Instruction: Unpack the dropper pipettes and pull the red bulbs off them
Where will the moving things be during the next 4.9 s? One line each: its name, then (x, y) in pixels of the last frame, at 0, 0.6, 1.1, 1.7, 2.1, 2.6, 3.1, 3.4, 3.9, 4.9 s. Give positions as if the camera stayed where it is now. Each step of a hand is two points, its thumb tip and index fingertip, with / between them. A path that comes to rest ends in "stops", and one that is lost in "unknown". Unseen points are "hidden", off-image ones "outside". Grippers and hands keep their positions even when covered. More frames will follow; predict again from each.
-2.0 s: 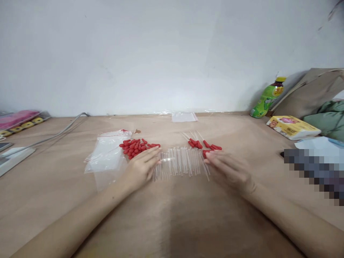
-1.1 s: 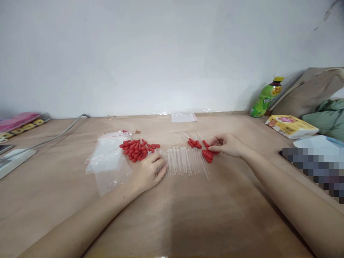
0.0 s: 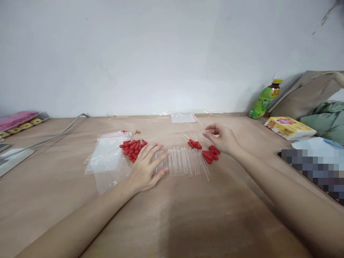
clear glass dropper pipette: (202, 126) (184, 157) (182, 159) (159, 143) (162, 155) hidden hidden hidden hidden hidden
red rubber bulb: (211, 134) hidden hidden (209, 145) (219, 141) (212, 150) hidden hidden hidden hidden
clear glass dropper pipette: hidden (196, 137) (196, 137) (196, 137) (196, 137) (196, 137) (196, 137) (196, 137) (197, 137) (183, 161)
left hand: (165, 167)/(170, 153) (179, 166)/(182, 163) (177, 168)/(182, 165) (154, 147)/(156, 147) (160, 156)/(162, 156) (174, 163)/(167, 164) (170, 187)/(175, 155) (170, 183)/(175, 154) (171, 175)/(177, 155) (177, 166)/(183, 163)
right hand: (205, 134)/(205, 130) (189, 167)/(183, 163) (194, 170)/(183, 166) (210, 147)/(207, 143) (215, 140)/(220, 141) (210, 145)/(212, 149) (205, 137)/(207, 142) (196, 140)/(201, 143) (194, 140)/(199, 143) (187, 166)/(188, 164)

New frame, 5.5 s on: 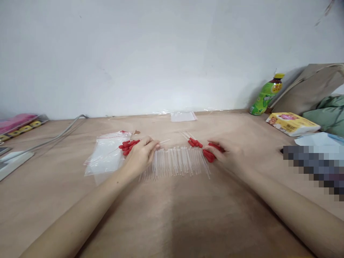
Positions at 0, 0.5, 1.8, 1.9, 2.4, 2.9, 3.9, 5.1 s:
clear glass dropper pipette: (163, 142) (165, 158) hidden hidden hidden hidden hidden hidden
red rubber bulb: (210, 145) (216, 139) hidden hidden hidden hidden hidden hidden
clear glass dropper pipette: (187, 135) (187, 135) (187, 134) (187, 131) (182, 165) (183, 168) (158, 151) hidden
red rubber bulb: (193, 140) (193, 140) (193, 138) (195, 134) hidden hidden (222, 136) hidden
left hand: (157, 146)/(161, 144) (164, 159)/(164, 162) (168, 159)/(166, 158) (168, 159)/(167, 157) (175, 167)/(180, 163) (176, 172)/(184, 169) (156, 152)/(163, 149) (168, 158)/(167, 155)
right hand: (209, 146)/(207, 142) (216, 140)/(218, 138) (191, 140)/(194, 142) (192, 136)/(194, 140) (189, 169)/(184, 166) (189, 173)/(186, 171) (217, 138)/(220, 137) (206, 138)/(208, 140)

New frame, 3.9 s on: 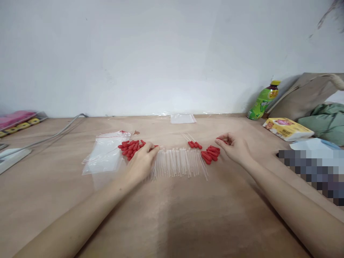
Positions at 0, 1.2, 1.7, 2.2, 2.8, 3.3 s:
glass dropper with red bulb: (196, 142) (196, 142) (196, 142) (192, 159) (182, 187) (183, 188)
left hand: (156, 153)/(162, 150) (167, 159)/(166, 155) (163, 155)/(161, 151) (166, 157)/(170, 144) (176, 188)/(181, 186) (176, 188)/(183, 189)
right hand: (216, 140)/(218, 140) (205, 140)/(207, 142) (196, 142)/(200, 145) (195, 155)/(193, 156) (189, 190)/(185, 186) (198, 194)/(187, 189)

